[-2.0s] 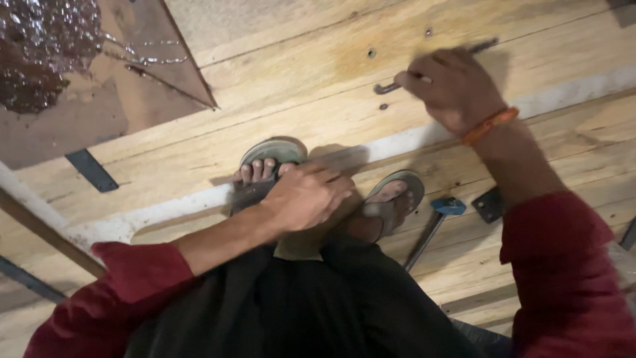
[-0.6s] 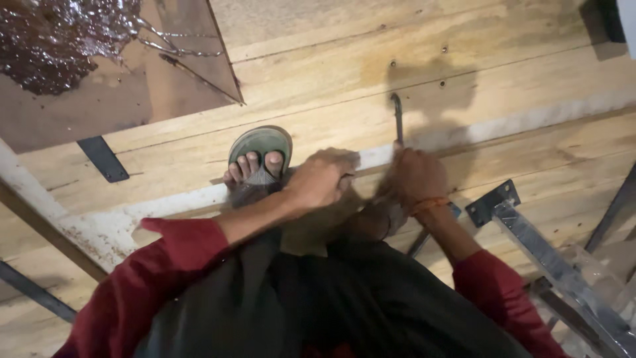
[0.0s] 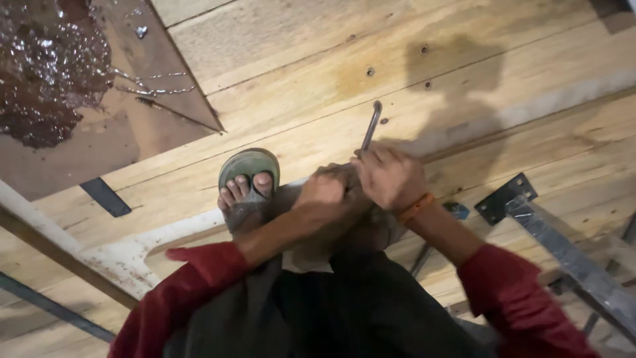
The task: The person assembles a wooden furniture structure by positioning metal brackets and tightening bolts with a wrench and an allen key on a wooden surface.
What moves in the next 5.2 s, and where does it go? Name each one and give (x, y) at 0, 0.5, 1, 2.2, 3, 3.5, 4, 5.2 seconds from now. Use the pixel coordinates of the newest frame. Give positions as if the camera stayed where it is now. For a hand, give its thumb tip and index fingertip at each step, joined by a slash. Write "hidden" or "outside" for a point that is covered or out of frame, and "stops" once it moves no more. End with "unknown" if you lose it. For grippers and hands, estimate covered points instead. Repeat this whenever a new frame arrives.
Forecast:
dark metal allen key: (365, 144) (323, 155) (352, 56) (417, 100) (381, 161) (374, 160) (311, 161) (374, 62)
left hand: (352, 194)/(345, 183) (307, 180)/(310, 160) (323, 37)/(314, 25) (330, 187)/(333, 175) (380, 212)/(373, 205) (377, 206)/(357, 206) (285, 175)/(282, 164) (313, 170)/(319, 157)
right hand: (357, 156)/(367, 160) (348, 153)/(334, 152) (368, 73)/(365, 60) (394, 114)/(426, 97) (374, 177)/(380, 173) (373, 186)/(369, 177) (341, 154)/(336, 153) (395, 75)/(374, 40)

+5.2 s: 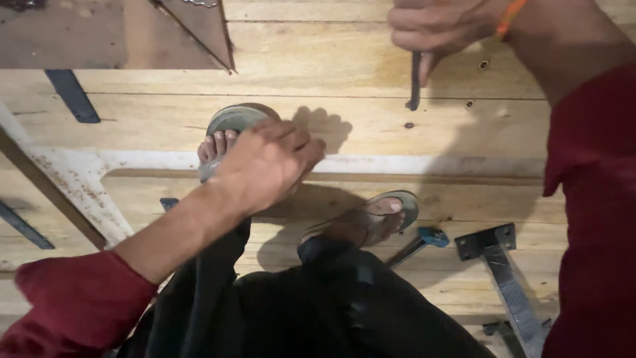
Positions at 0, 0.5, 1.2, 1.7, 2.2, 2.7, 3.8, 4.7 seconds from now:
dark metal allen key: (416, 58) (457, 70) (465, 112) (435, 138) (473, 107) (464, 92) (436, 41) (465, 85)
left hand: (303, 156)/(314, 144) (330, 185)/(331, 174) (343, 196)/(349, 183) (340, 214)/(344, 206) (325, 217)/(327, 206) (325, 216)/(320, 207) (336, 206)/(334, 197) (331, 204)/(340, 193)
right hand: (433, 82)/(427, 32) (446, 80)/(491, 48) (440, 118)/(486, 118) (422, 134)/(446, 137) (469, 122)/(470, 108) (448, 95)/(452, 85) (455, 32)/(453, 19) (436, 90)/(474, 83)

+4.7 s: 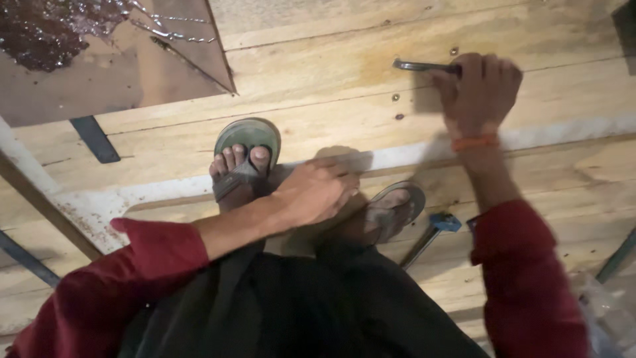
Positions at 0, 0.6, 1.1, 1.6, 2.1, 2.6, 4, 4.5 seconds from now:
dark metal allen key: (447, 68) (417, 121) (407, 118) (367, 124) (294, 52) (375, 1) (423, 95) (425, 109)
left hand: (347, 193)/(352, 182) (373, 185)/(380, 180) (424, 181)/(425, 176) (342, 154)/(337, 144) (284, 58)/(276, 27) outside (331, 188)/(341, 181) (329, 181)/(333, 173)
right hand: (422, 76)/(455, 65) (418, 136)/(425, 130) (402, 132)/(418, 123) (364, 123)/(381, 109) (319, 66)/(303, 59) (386, 49)/outside (412, 94)/(442, 100) (418, 110)/(432, 122)

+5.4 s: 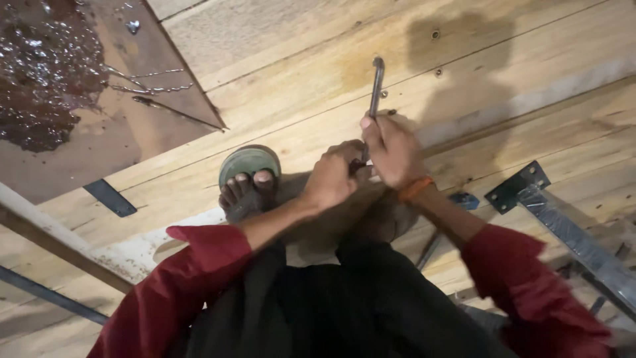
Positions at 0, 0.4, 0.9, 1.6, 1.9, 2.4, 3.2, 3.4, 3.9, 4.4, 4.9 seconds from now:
dark metal allen key: (373, 111) (384, 111) (398, 92) (408, 50) (414, 1) (407, 27) (298, 81) (266, 123) (249, 170) (349, 99) (349, 99)
left hand: (367, 172)/(364, 151) (373, 169)/(365, 158) (321, 161)/(324, 124) (325, 67)/(315, 60) outside (355, 36)/(361, 23) (298, 103)/(283, 107) (285, 135)/(278, 142) (274, 173)/(275, 164) (166, 216)/(162, 199) (18, 195)/(35, 183)
right hand: (372, 118)/(371, 125) (372, 138)/(374, 125) (361, 123)/(377, 107) (436, 68)/(454, 48) outside outside (491, 39)/(489, 32) outside (286, 194)/(272, 159) (392, 137)/(397, 118) (429, 156)/(438, 147)

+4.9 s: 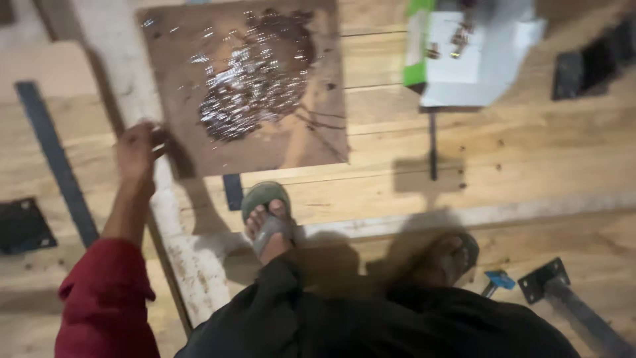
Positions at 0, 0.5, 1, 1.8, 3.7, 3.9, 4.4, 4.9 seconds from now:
brown board with glue: (248, 85) (254, 86) (247, 72) (152, 104) (167, 112) (156, 123) stops
blue-headed hammer: (494, 286) (494, 286) (527, 180) (450, 139) (309, 199) stops
thin glue stick: (323, 139) (323, 139) (323, 139) (323, 139) (253, 57) (244, 55) (240, 54) (248, 63)
left hand: (145, 124)/(155, 124) (157, 112)/(172, 124) (161, 121)/(180, 135) (98, 175)/(113, 154) (56, 145)/(57, 152) (106, 183)/(91, 184) (122, 210)/(102, 210) (119, 213)/(98, 211)
right hand: (449, 226)/(457, 222) (464, 232)/(473, 232) (505, 210)/(523, 212) (450, 160)/(458, 150) (222, 65)/(214, 57) (217, 64)/(206, 56) (211, 61)/(203, 54) (221, 75)/(213, 67)

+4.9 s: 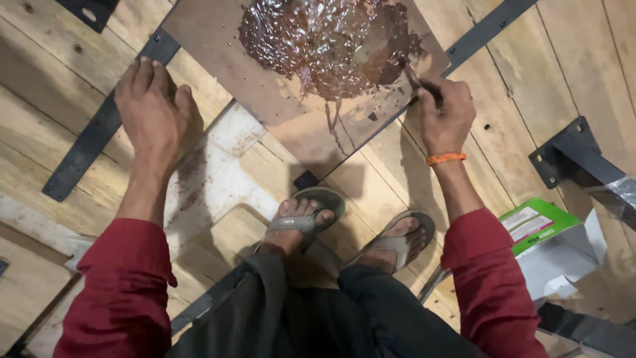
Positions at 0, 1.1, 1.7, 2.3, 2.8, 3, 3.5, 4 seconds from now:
thin glue stick: (415, 80) (398, 95) (396, 99) (418, 98) (552, 139) (544, 174) (481, 183) (478, 179)
left hand: (183, 95)/(157, 68) (178, 91)/(154, 67) (179, 93)/(159, 71) (178, 95)/(163, 72) (265, 143)/(256, 127) (375, 242)/(394, 230) (382, 254)/(384, 248) (374, 249)/(388, 241)
right hand: (421, 93)/(427, 83) (409, 107)/(413, 99) (409, 110)/(415, 101) (431, 111)/(421, 110) (558, 165)/(552, 155) (555, 183)/(553, 177) (508, 198)/(508, 189) (499, 192)/(499, 182)

